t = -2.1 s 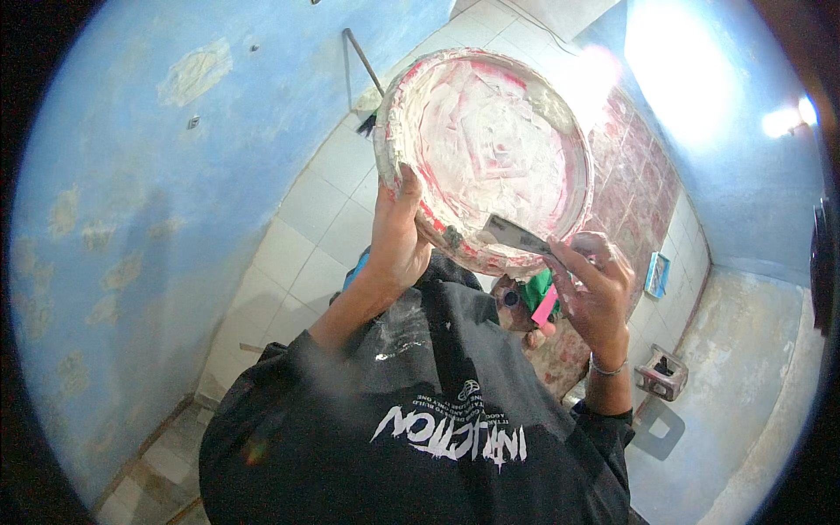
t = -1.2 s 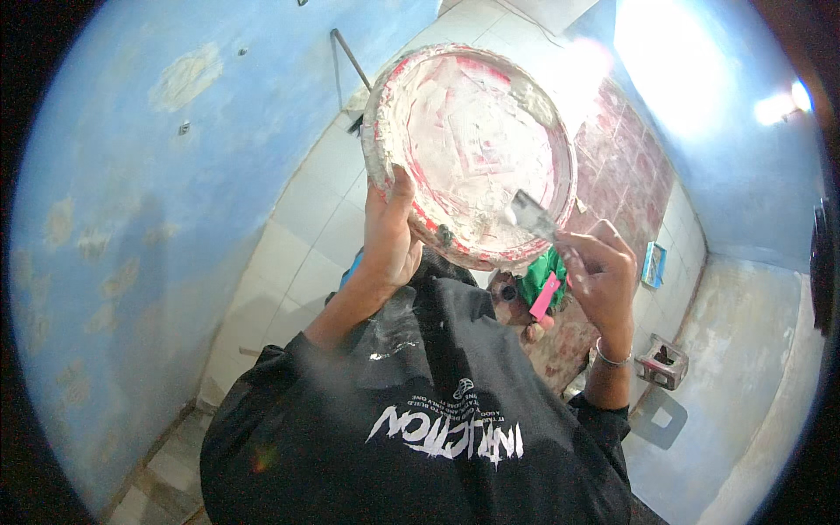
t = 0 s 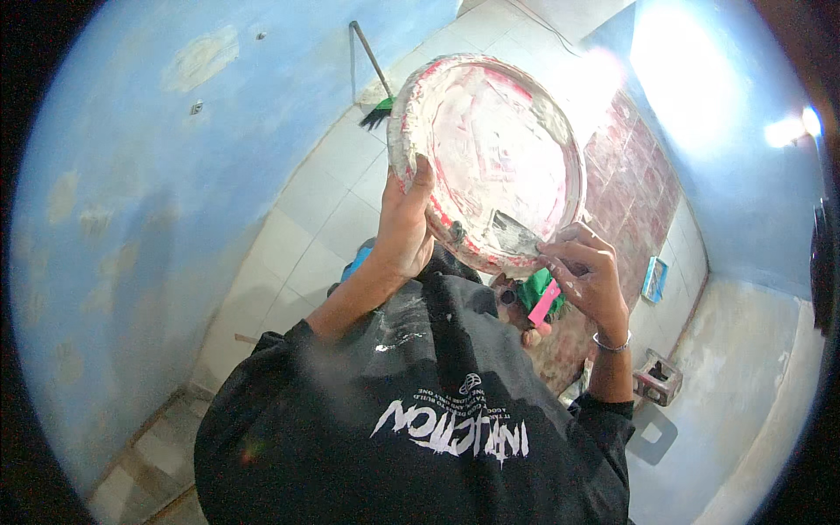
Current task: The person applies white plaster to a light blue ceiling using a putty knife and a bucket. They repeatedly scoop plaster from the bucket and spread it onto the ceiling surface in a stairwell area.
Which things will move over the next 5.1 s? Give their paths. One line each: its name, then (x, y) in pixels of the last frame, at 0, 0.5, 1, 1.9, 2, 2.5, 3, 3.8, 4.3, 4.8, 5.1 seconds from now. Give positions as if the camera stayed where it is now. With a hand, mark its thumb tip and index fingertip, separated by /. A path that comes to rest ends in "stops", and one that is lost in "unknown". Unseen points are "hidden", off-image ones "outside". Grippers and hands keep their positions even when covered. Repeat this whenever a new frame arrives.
round red plaster-covered bucket lid: (487, 163) (485, 160) (489, 164) (490, 161) (486, 158) (492, 160) (491, 162) (480, 166) (475, 167) (477, 172) (457, 164)
metal putty knife: (533, 244) (510, 234) (536, 230) (534, 197) (533, 173) (541, 134) (558, 156) (508, 108) (489, 106) (457, 145) (487, 140)
left hand: (420, 157)/(431, 137) (425, 155)/(429, 137) (409, 154)/(427, 136) (437, 187)/(427, 164) (435, 194)/(429, 166) (427, 189)/(417, 169) (421, 192)/(420, 165) (422, 187)/(418, 163) (412, 179)/(412, 155) (387, 157)/(400, 144) (364, 178)/(376, 160)
right hand: (552, 261)/(546, 245) (533, 249)/(528, 234) (554, 245)/(549, 229) (543, 221)/(542, 208) (545, 195)/(543, 183) (550, 160)/(552, 147) (569, 179)/(568, 164) (520, 121)/(517, 108) (507, 116)/(501, 107) (490, 143)/(466, 142) (509, 144)/(500, 132)

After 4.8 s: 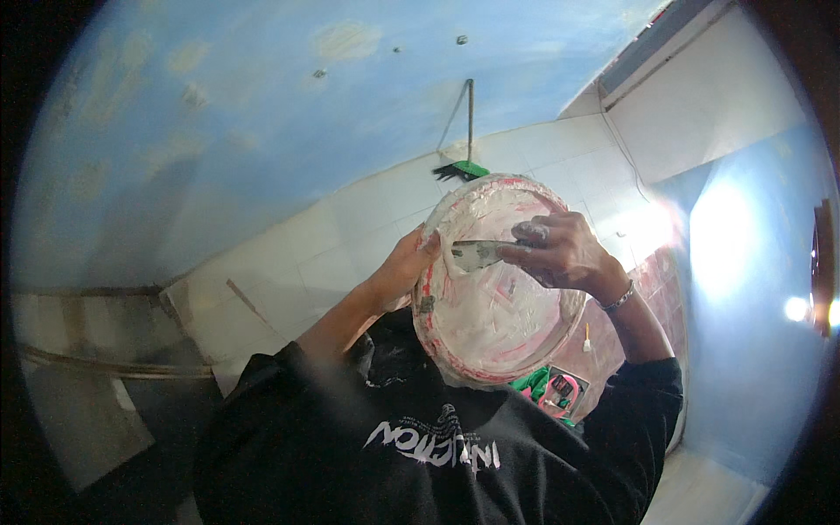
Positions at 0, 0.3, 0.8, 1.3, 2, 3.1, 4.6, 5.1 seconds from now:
round red plaster-covered bucket lid: (500, 278) (490, 262) (472, 256) (456, 242) (441, 240) (443, 329) (382, 314) (345, 311)
metal putty knife: (496, 251) (520, 259) (556, 241) (626, 126) (683, 86) (765, 137) hidden hidden
left hand: (440, 231)/(457, 223) (415, 236)/(432, 224) (392, 251)/(409, 239) (390, 259)/(393, 240) (385, 286)/(387, 276) (394, 387)/(396, 363) (337, 388)/(339, 358) (335, 399)/(348, 390)
right hand: (522, 261)/(504, 252) (536, 270)/(532, 259) (569, 258)/(580, 248) (638, 178)/(656, 160) (712, 137)/(716, 124) (790, 199)/(794, 173) unknown

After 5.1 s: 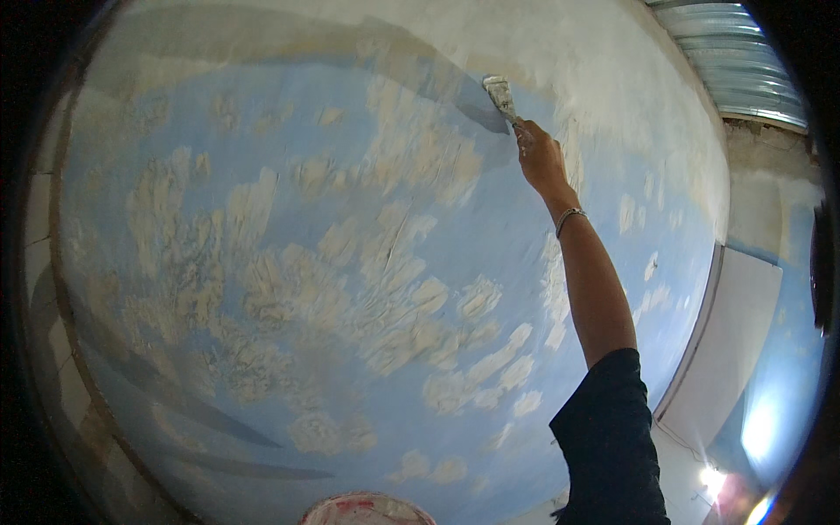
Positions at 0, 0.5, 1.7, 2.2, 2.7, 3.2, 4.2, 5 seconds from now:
round red plaster-covered bucket lid: (367, 517) (352, 524) (340, 524) stops
metal putty knife: (507, 109) (504, 86) (516, 146) (518, 160) (511, 133) (489, 134) (488, 146) (460, 161)
right hand: (518, 137)/(518, 127) (513, 96)/(516, 95) (529, 159)/(531, 156) (527, 175)/(529, 174) (512, 143)/(517, 143) (480, 155)/(488, 152) (494, 160)/(501, 155) (466, 186)/(472, 182)

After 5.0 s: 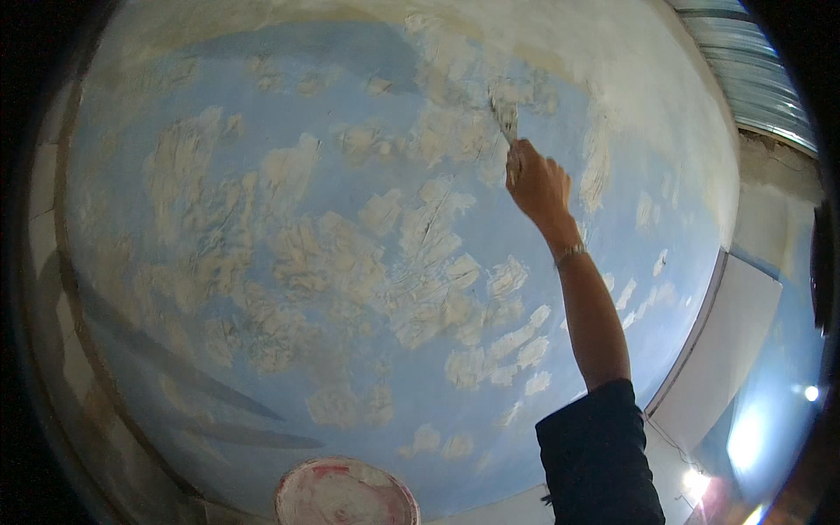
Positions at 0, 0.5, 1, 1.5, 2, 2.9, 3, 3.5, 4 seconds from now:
metal putty knife: (509, 129) (522, 128) (527, 125) (541, 111) (569, 118) (562, 104) (571, 72) (544, 82) (539, 92)
right hand: (513, 155)/(519, 152) (532, 145)/(535, 142) (537, 135)/(537, 130) (551, 116)/(551, 112) (578, 113)/(577, 107) (576, 103)/(577, 101) (580, 75)/(582, 76) (545, 86)/(553, 86) (538, 108)/(543, 106)

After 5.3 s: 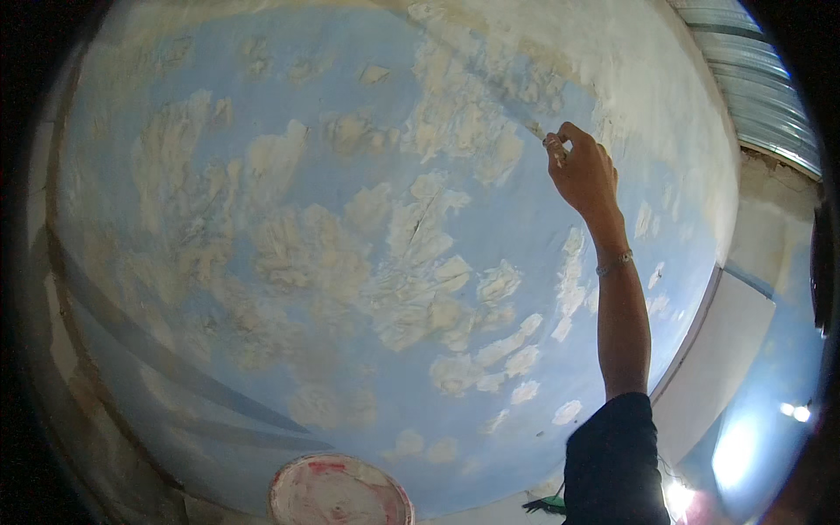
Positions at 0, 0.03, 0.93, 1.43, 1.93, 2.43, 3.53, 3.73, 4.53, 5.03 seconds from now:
round red plaster-covered bucket lid: (341, 504) (340, 504) (333, 490) (325, 483) (315, 478) (307, 483) (245, 480) (237, 483) (214, 482) (250, 491)
metal putty knife: (539, 133) (539, 136) (595, 81) (590, 73) (564, 88) (521, 115) (475, 42) (421, 83) (467, 78) (392, 428)
left hand: outside/(293, 517) outside/(290, 518) (280, 521)/(285, 516) (272, 517)/(279, 513) (261, 511)/(270, 509) (242, 508)/(255, 510) (188, 498)/(202, 498) (178, 495)/(191, 496) (161, 488)/(175, 489) (189, 494)/(205, 495)
right hand: (552, 139)/(555, 146) (558, 133)/(561, 140) (594, 94)/(601, 94) (596, 82)/(600, 87) (574, 86)/(576, 88) (528, 120)/(536, 124) (463, 60)/(476, 61) (432, 92)/(443, 91) (460, 101)/(479, 96) (369, 432)/(378, 435)

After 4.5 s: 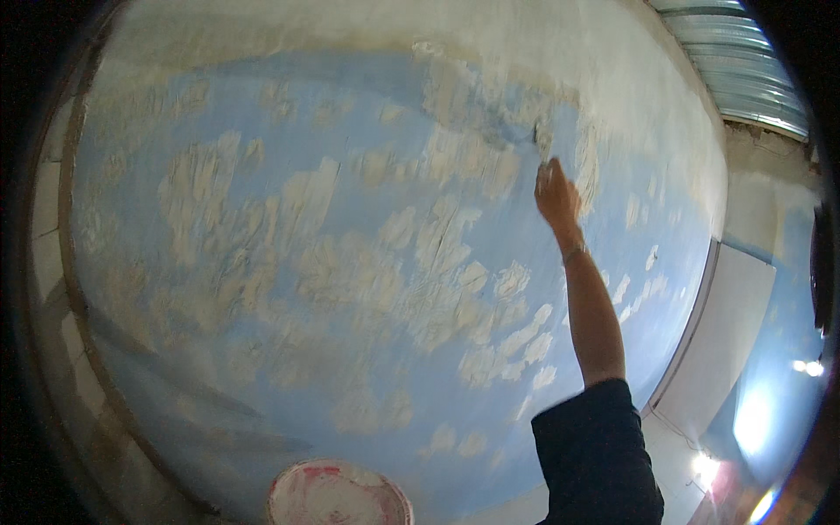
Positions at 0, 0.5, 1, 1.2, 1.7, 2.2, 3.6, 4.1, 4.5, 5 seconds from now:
round red plaster-covered bucket lid: (340, 508) (371, 507) outside outside outside outside outside (359, 520) (347, 520) (327, 512)
metal putty knife: (543, 148) (515, 413) (545, 512) outside outside outside outside outside (418, 500) (383, 475)
left hand: outside outside/(321, 524) outside outside outside outside outside outside/(323, 519) outside outside
right hand: (541, 168)/(551, 162) (500, 420)/(502, 422) (544, 517)/(545, 511) outside outside outside outside outside (434, 509)/(436, 498) (396, 477)/(398, 470)

